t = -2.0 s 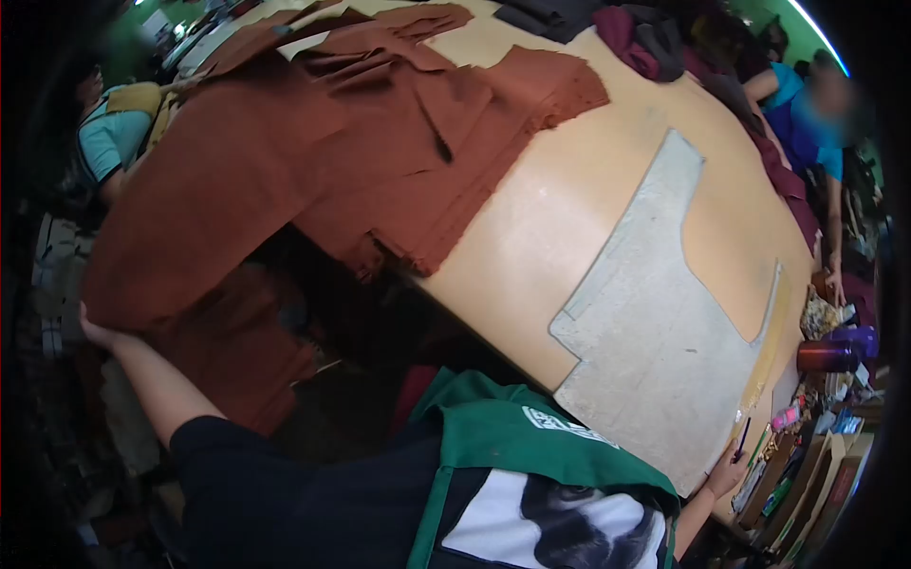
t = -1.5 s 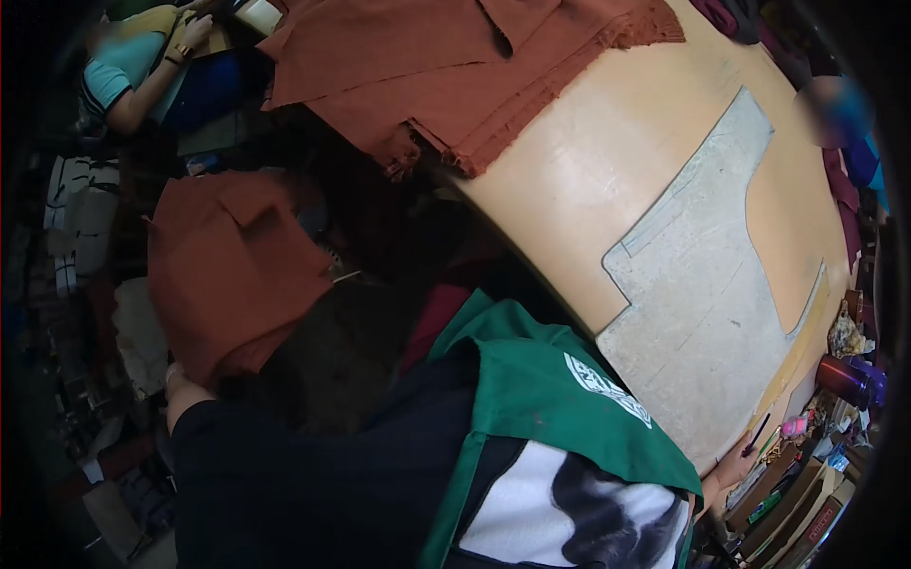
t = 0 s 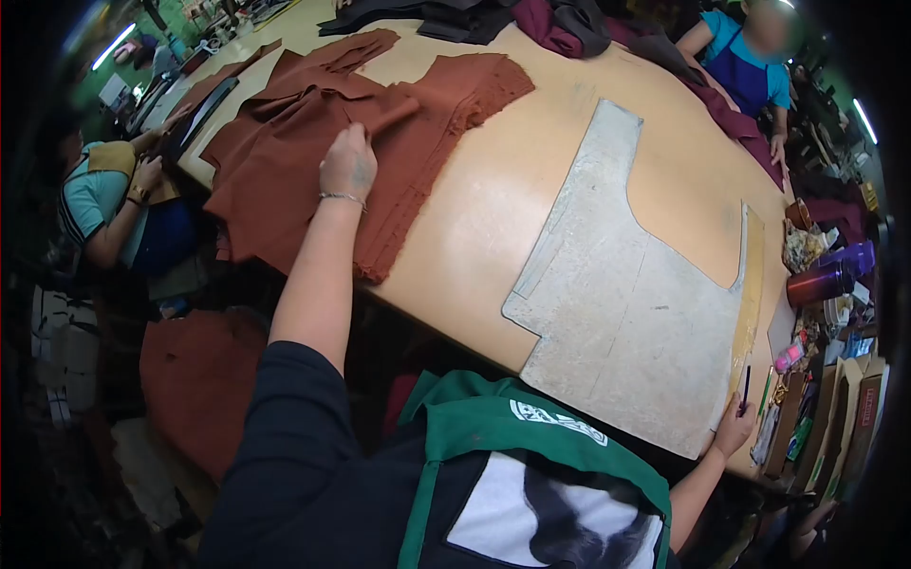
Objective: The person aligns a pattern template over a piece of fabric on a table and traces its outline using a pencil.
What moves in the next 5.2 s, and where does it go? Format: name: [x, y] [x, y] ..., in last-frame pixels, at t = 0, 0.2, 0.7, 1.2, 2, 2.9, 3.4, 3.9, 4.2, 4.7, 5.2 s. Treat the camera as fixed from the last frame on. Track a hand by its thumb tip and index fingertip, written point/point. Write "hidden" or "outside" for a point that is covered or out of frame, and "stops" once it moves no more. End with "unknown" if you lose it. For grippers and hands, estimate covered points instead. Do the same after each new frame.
rust-brown fabric piece: [320, 149] [329, 152] [464, 232] [471, 252] [639, 299] [590, 327] [591, 332] [592, 337] [637, 275] [690, 129] [623, 282]
blue pencil: [744, 390] [743, 385] [657, 297] [608, 265] [703, 364] [714, 418] [696, 447] [711, 460] [815, 341] [853, 257] [770, 351]
left hand: [379, 138]/[366, 133] [476, 63]/[466, 60] [655, 198]/[662, 187] [350, 175]/[352, 170] [579, 273]/[570, 240] [512, 261]/[511, 266] [525, 293]/[529, 277] [521, 318]/[520, 289] [584, 114]/[607, 122] [605, 25]/[608, 30] [541, 256]/[544, 271]
right hand: [739, 394]/[738, 409] [738, 391]/[739, 406] [634, 317]/[668, 278] [612, 284]/[627, 286] [692, 377]/[728, 359] [699, 423]/[716, 429] [681, 452]/[700, 449] [695, 459]/[718, 446] [801, 331]/[800, 326] [841, 246]/[841, 243] [748, 357]/[750, 355]

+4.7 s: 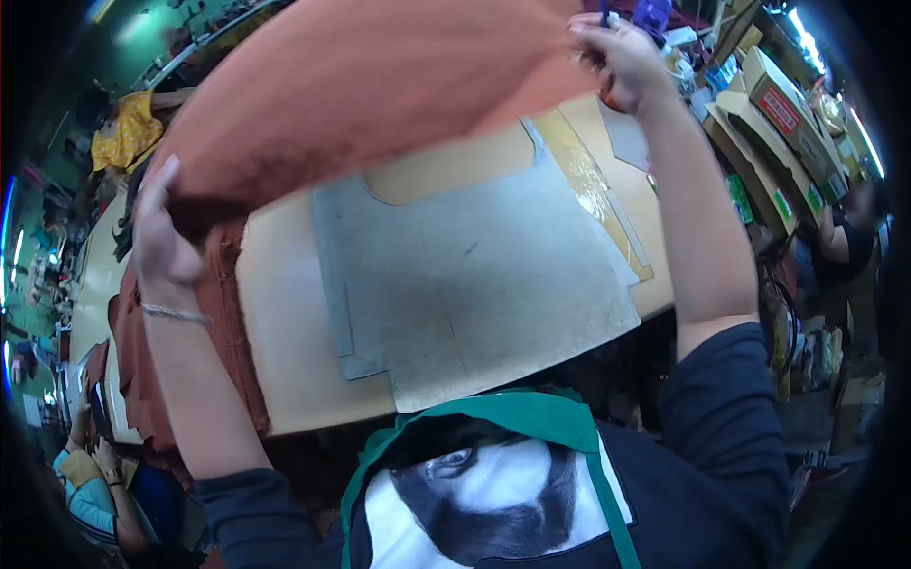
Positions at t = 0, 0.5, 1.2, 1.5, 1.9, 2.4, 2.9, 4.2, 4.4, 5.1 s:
rust-brown fabric piece: [377, 85] [452, 241] [434, 246] [433, 248] [443, 278] [452, 273] [458, 287] [478, 273] [466, 270] [437, 255]
blue pencil: [604, 14] [623, 172] [580, 197] [588, 212] [584, 275] [502, 134] [492, 89] [632, 132] [583, 129] [543, 78]
left hand: [172, 160]/[194, 142] [328, 319]/[342, 326] [304, 307]/[296, 306] [320, 313]/[302, 303] [312, 345]/[299, 330] [404, 301]/[371, 261] unknown
right hand: [578, 21]/[578, 18] [607, 198]/[608, 194] [567, 232]/[582, 200] [570, 243]/[594, 225] [590, 288]/[604, 284] [525, 138]/[520, 130] [512, 99]/[506, 93] [622, 141]/[629, 146] [578, 155]/[594, 153] [546, 96]/[549, 80]

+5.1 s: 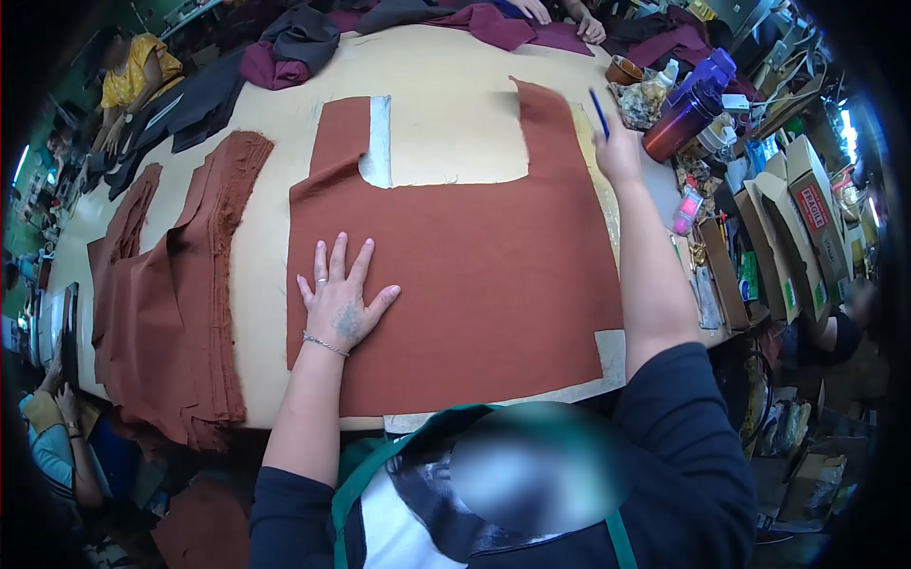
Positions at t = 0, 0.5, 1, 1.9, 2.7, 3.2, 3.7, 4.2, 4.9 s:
rust-brown fabric piece: [463, 284] [453, 286] [453, 290] [468, 384] stops
grey pattern template with yellow tape: [609, 356] [612, 337] [631, 329] [693, 120] [707, 224] [688, 185] [455, 299] [442, 292] [443, 290]
blue pencil: [601, 115] [651, 235] [690, 226] [818, 218] [826, 349] [815, 303] [699, 254] [598, 218] [590, 222]
left hand: [394, 297]/[366, 247] [393, 295]/[363, 240] [404, 354]/[363, 293] [496, 377]/[492, 311] [499, 405]/[495, 341] [498, 368]/[490, 308] [225, 256]/[273, 242] [289, 296]/[286, 277] [292, 307]/[284, 280]
right hand: [598, 135]/[605, 119] [632, 248]/[639, 259] [657, 238]/[657, 216] [788, 172]/[792, 176] [806, 301]/[817, 297] [787, 257]/[789, 256] [679, 237]/[681, 239] [587, 231]/[600, 228] [586, 232]/[596, 220]

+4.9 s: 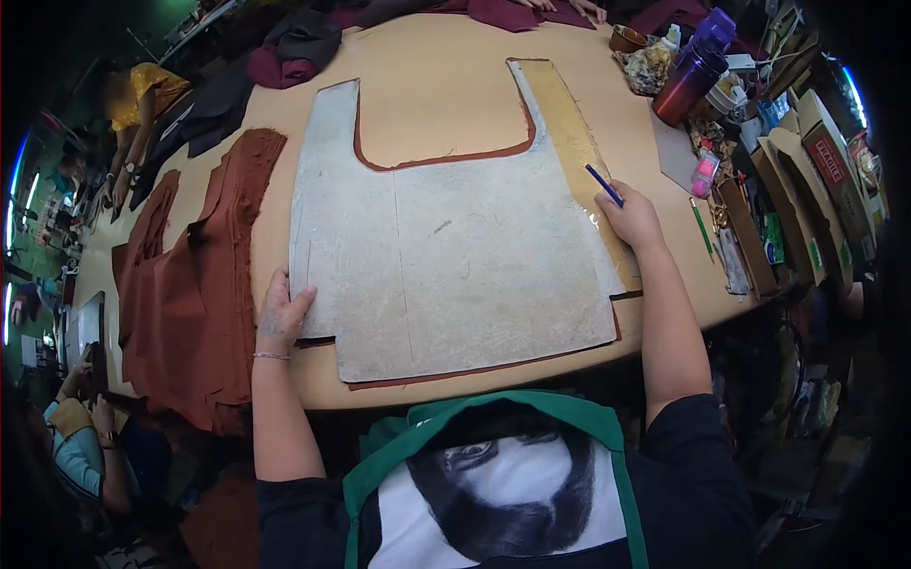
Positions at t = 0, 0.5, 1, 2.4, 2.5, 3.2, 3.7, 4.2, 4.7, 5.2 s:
blue pencil: [605, 186] [599, 188] [600, 187] [631, 180] [632, 180] [631, 186] [626, 187] [616, 201] stops
left hand: [311, 286]/[302, 263] [325, 288]/[299, 253] stops
right hand: [601, 196]/[611, 184] [597, 198]/[611, 185] [599, 202]/[612, 179] [613, 212]/[620, 208] [615, 212]/[619, 206] [613, 221]/[613, 198] [615, 224]/[615, 198] stops

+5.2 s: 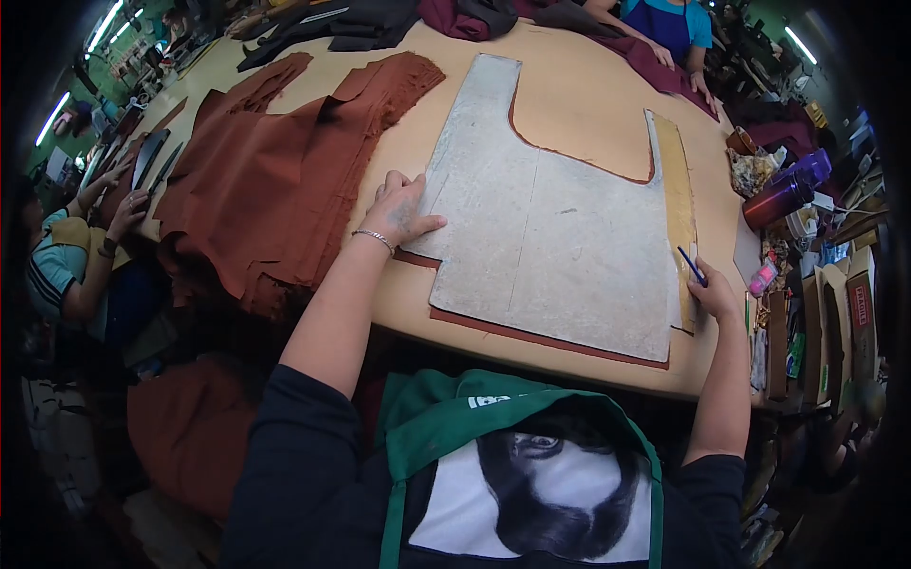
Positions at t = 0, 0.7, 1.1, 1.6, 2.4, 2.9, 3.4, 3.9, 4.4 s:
blue pencil: [693, 267] [606, 214] [595, 225] [595, 263] [451, 241] [484, 250] [538, 299] [717, 280] [700, 286]
left hand: [438, 222]/[417, 176] [416, 226]/[406, 188] [416, 230]/[412, 197] [536, 274]/[539, 259] [415, 228]/[398, 184] [417, 236]/[400, 184] [409, 233]/[407, 186] [410, 205]/[409, 197] [430, 196]/[421, 192]
right hand: [690, 284]/[698, 261] [597, 201]/[582, 204] [580, 214]/[576, 218] [574, 254]/[575, 263] [411, 248]/[415, 246] [445, 255]/[450, 255] [490, 299]/[496, 296] [703, 300]/[703, 303] [689, 305]/[696, 307]

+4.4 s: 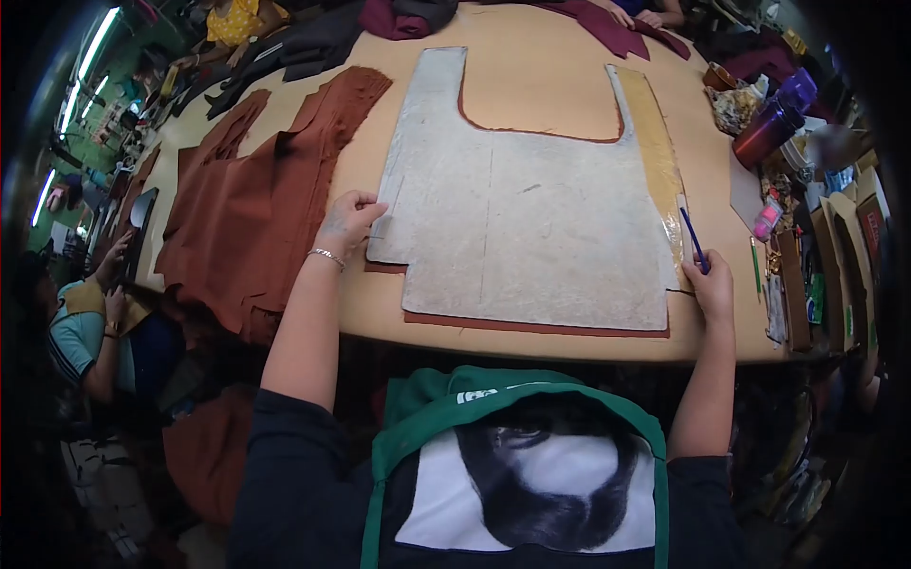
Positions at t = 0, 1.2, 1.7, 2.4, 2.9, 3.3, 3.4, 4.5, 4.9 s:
blue pencil: [695, 240] [689, 242] [703, 229] [415, 243] [432, 241] [402, 238] [405, 236] [666, 327] [722, 340]
left hand: [386, 204]/[380, 202] [396, 221]/[381, 197] [385, 221]/[371, 185] [385, 241]/[376, 193] [386, 242]/[377, 192] [385, 241]/[378, 191] [384, 241]/[378, 191] [440, 279]/[430, 218] [440, 279]/[431, 216]
right hand: [686, 263]/[695, 263] [684, 266]/[696, 263] [693, 246]/[697, 246] [380, 256]/[383, 253] [396, 258]/[400, 257] [372, 256]/[376, 252] [375, 254]/[379, 252] [633, 331]/[635, 326] [698, 334]/[696, 331]

